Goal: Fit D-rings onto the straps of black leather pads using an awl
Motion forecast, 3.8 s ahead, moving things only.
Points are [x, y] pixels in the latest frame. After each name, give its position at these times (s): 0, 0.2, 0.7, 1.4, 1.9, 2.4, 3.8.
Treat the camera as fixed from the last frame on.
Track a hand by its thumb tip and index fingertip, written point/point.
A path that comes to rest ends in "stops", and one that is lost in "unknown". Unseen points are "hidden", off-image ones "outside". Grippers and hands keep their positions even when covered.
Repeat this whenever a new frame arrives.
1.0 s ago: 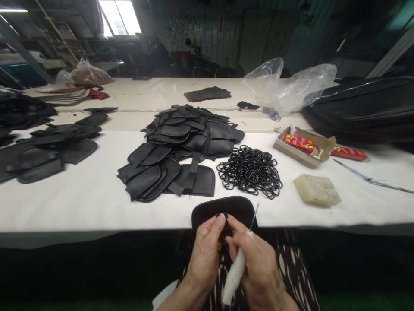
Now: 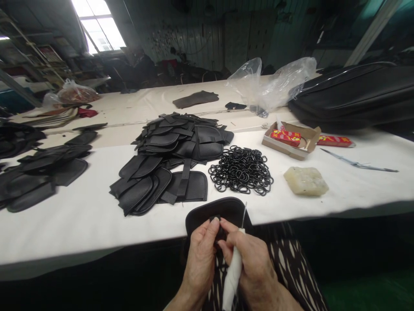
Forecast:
awl with white wrapped handle: [234, 269] [245, 271] [331, 254] [310, 255] [388, 225] [356, 200] [296, 224]
black leather pad with strap: [217, 225] [217, 225] [239, 219] [234, 218] [237, 210] [238, 210] [237, 216]
black D-ring: [219, 237] [218, 239] [235, 230] [233, 225] [235, 218] [237, 218] [238, 224]
left hand: [221, 219]/[225, 231] [219, 217]/[224, 228] [247, 209]/[251, 228] [243, 203]/[246, 216] [248, 201]/[245, 209] [249, 200]/[247, 209] [242, 207]/[252, 216]
right hand: [226, 243]/[224, 256] [229, 248]/[233, 256] [302, 239]/[280, 224] [279, 221]/[275, 220] [343, 197]/[339, 210] [328, 181]/[327, 194] [270, 208]/[267, 218]

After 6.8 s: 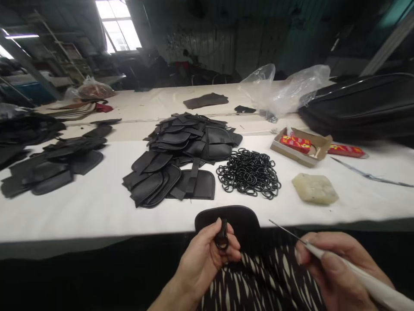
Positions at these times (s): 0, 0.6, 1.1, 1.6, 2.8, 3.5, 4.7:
awl with white wrapped handle: hidden [298, 256] [290, 257] [289, 263] [293, 264] [290, 261] [272, 259]
black leather pad with strap: [228, 232] [245, 237] [253, 247] [255, 251] [258, 266] [256, 263] [248, 250]
black D-ring: [222, 243] [228, 249] [228, 229] [235, 231] hidden hidden hidden
left hand: [221, 220]/[232, 230] [227, 228]/[240, 248] [233, 229]/[237, 222] [248, 236]/[247, 240] [249, 252]/[256, 253] [244, 247]/[251, 242] [240, 237]/[243, 235]

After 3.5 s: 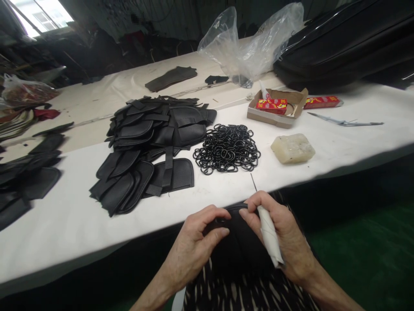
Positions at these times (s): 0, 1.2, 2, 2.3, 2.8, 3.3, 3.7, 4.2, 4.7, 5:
awl with white wrapped handle: [268, 232] [250, 235] [256, 217] [257, 215] [257, 213] [254, 218] [248, 227] [266, 212] [242, 204] [226, 209]
black leather pad with strap: [237, 242] [229, 231] [225, 226] [227, 226] [228, 226] [220, 231] [220, 224] [223, 232] [217, 221] [211, 218]
black D-ring: hidden hidden hidden hidden hidden hidden [221, 209] [231, 194] [219, 187] [215, 186]
left hand: [225, 229]/[232, 223] [222, 220]/[223, 218] [218, 219]/[224, 210] [224, 221]/[228, 202] [227, 221]/[229, 202] [220, 226]/[225, 211] [216, 209]/[223, 213] [215, 216]/[217, 205] [207, 210]/[212, 198] [198, 209]/[200, 196]
right hand: [243, 211]/[249, 221] [231, 218]/[233, 227] [229, 205]/[237, 208] [230, 205]/[240, 209] [230, 205]/[241, 209] [227, 208]/[236, 215] [226, 216]/[233, 219] [236, 199]/[247, 206] [225, 191]/[232, 197] [221, 193]/[222, 200]

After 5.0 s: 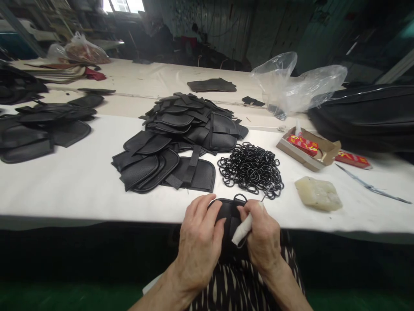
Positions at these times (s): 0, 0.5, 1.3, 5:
awl with white wrapped handle: [245, 227] [260, 238] [254, 256] hidden
black leather pad with strap: [228, 230] [236, 229] [240, 230] hidden
left hand: [218, 216]/[223, 203] [231, 222]/[239, 211] [226, 223]/[241, 211] [190, 176]/[189, 166]
right hand: [245, 209]/[243, 216] [256, 222]/[249, 221] [258, 236]/[244, 237] unknown

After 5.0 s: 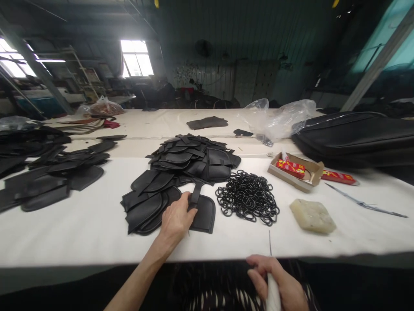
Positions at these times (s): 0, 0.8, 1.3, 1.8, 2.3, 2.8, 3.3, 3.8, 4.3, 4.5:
awl with white wrapped handle: hidden [251, 228] [247, 220] [251, 235] [262, 236] [247, 246] [246, 250] [246, 250] [248, 256] [244, 262]
black leather pad with strap: [193, 213] [200, 233] [199, 235] [202, 246] [220, 266] [220, 269] [219, 271] [221, 268] [220, 262] [219, 263]
black D-ring: hidden hidden [243, 211] [247, 220] [249, 218] [243, 220] [241, 221] [240, 224] [239, 227] [238, 230]
left hand: [192, 209]/[191, 198] [204, 210]/[203, 204] [204, 210]/[205, 205] [211, 213]/[214, 220] [233, 231]/[235, 245] [233, 231]/[230, 245] [233, 232]/[230, 246] [234, 231]/[231, 246] [234, 233]/[235, 247] [233, 232]/[239, 242]

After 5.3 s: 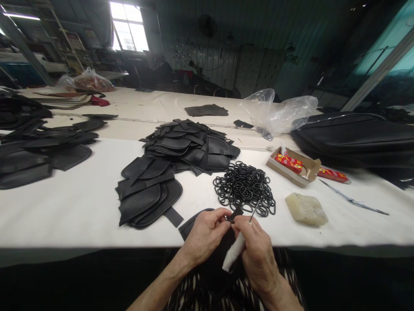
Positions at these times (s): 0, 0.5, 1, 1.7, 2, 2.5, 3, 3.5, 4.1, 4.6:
awl with white wrapped handle: [237, 247] [248, 242] [245, 240] [241, 235] [243, 238] [237, 245] [241, 243] [246, 240] [246, 245] [246, 245]
black leather pad with strap: [216, 251] [216, 251] [217, 251] [224, 259] [224, 259] [220, 260] [222, 261] stops
black D-ring: [230, 218] [230, 220] [228, 220] [223, 221] hidden hidden hidden hidden hidden hidden
left hand: [228, 222]/[236, 223] [229, 222]/[236, 224] [226, 223]/[233, 221] [228, 225]/[227, 219] [225, 221]/[223, 218] [224, 220]/[229, 226] [229, 239]/[237, 233] [228, 243]/[235, 243] [227, 232]/[230, 224] [227, 235]/[231, 229]
right hand: [240, 227]/[231, 228] [239, 223]/[242, 226] [237, 220]/[242, 229] [234, 214]/[239, 223] [235, 217]/[240, 225] [231, 223]/[235, 230] [233, 220]/[237, 228] stops

